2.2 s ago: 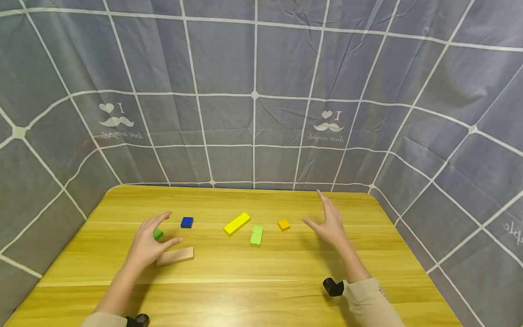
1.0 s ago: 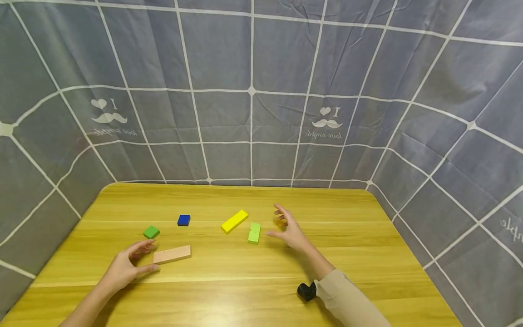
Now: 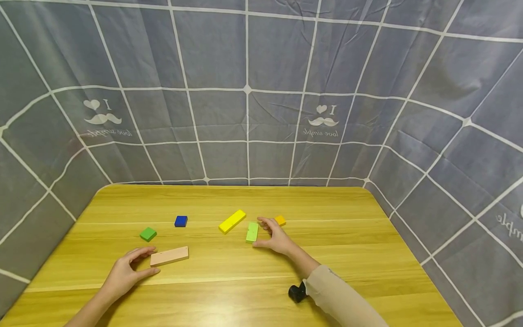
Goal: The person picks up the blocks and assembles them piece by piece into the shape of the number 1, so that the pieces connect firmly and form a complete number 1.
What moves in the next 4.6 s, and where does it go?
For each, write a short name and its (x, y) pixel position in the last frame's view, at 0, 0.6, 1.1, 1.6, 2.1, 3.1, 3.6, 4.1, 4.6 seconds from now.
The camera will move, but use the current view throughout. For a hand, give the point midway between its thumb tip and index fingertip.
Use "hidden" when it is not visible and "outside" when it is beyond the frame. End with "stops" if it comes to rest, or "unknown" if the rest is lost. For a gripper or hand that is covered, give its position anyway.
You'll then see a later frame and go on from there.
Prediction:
long natural wood block: (169, 256) (170, 256) (169, 256) (181, 254) (213, 261) (246, 273) stops
left hand: (154, 259) (153, 260) (154, 260) (166, 260) (198, 266) (232, 275) (232, 278) stops

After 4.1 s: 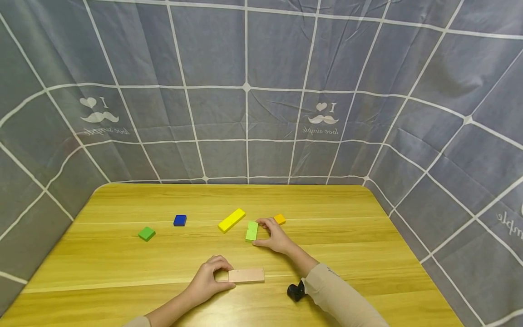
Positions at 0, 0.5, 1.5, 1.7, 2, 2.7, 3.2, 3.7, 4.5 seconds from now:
light green rectangular block: (252, 231) (252, 231) (248, 247) (247, 250) (246, 254) stops
right hand: (251, 233) (251, 233) (248, 247) (247, 251) (247, 254) (245, 253) (246, 254) (246, 255) (242, 230)

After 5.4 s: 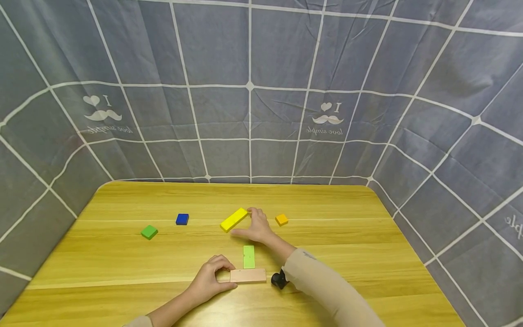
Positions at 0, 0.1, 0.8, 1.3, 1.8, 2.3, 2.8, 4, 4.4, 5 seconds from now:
long yellow block: (234, 219) (234, 219) (234, 219) (234, 219) (234, 219) (237, 222) (238, 223) (239, 223) (243, 227) (247, 229)
right hand: (237, 221) (236, 221) (234, 220) (234, 219) (226, 221) (232, 226) (235, 224) (240, 225) (244, 227) (248, 229)

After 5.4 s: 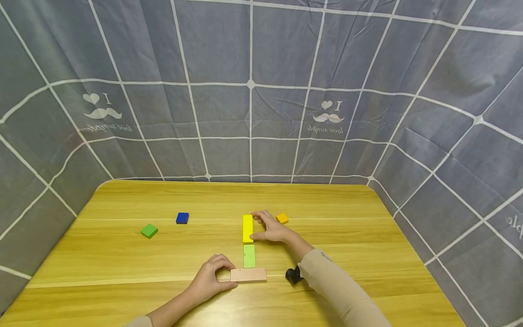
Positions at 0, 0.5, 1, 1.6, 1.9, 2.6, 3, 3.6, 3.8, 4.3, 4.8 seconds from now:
small orange square block: (282, 218) (282, 218) (282, 218) (282, 218) (282, 218) (282, 218) (282, 218) (282, 219) (282, 219) (281, 215) (273, 207)
right hand: (248, 226) (248, 227) (248, 229) (253, 216) (271, 209) (283, 216) (282, 217) (283, 217) (282, 217) (281, 214) (273, 207)

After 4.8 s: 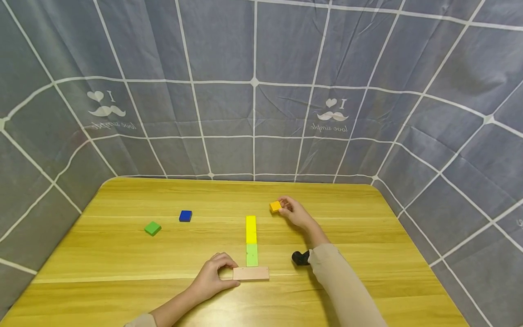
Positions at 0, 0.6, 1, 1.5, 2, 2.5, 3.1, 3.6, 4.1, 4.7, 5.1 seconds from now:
small orange square block: (275, 206) (262, 206) (256, 207) (254, 208) stops
left hand: (237, 278) (237, 277) (236, 278) (236, 279) (236, 279) (236, 278) (237, 278) (235, 274) (217, 247) (177, 228) (157, 225)
right hand: (276, 206) (263, 205) (256, 206) (254, 207) stops

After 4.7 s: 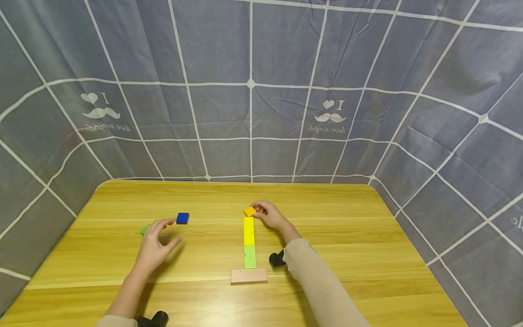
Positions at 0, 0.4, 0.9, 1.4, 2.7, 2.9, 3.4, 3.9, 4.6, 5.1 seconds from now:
small green square block: (145, 231) (145, 231) (145, 231) (145, 231) (150, 231) (150, 231) (155, 227) (175, 221) (201, 216) (217, 215)
left hand: (174, 231) (154, 229) (144, 233) (142, 234) (142, 235) (142, 236) (147, 232) (167, 225) (195, 220) (212, 218)

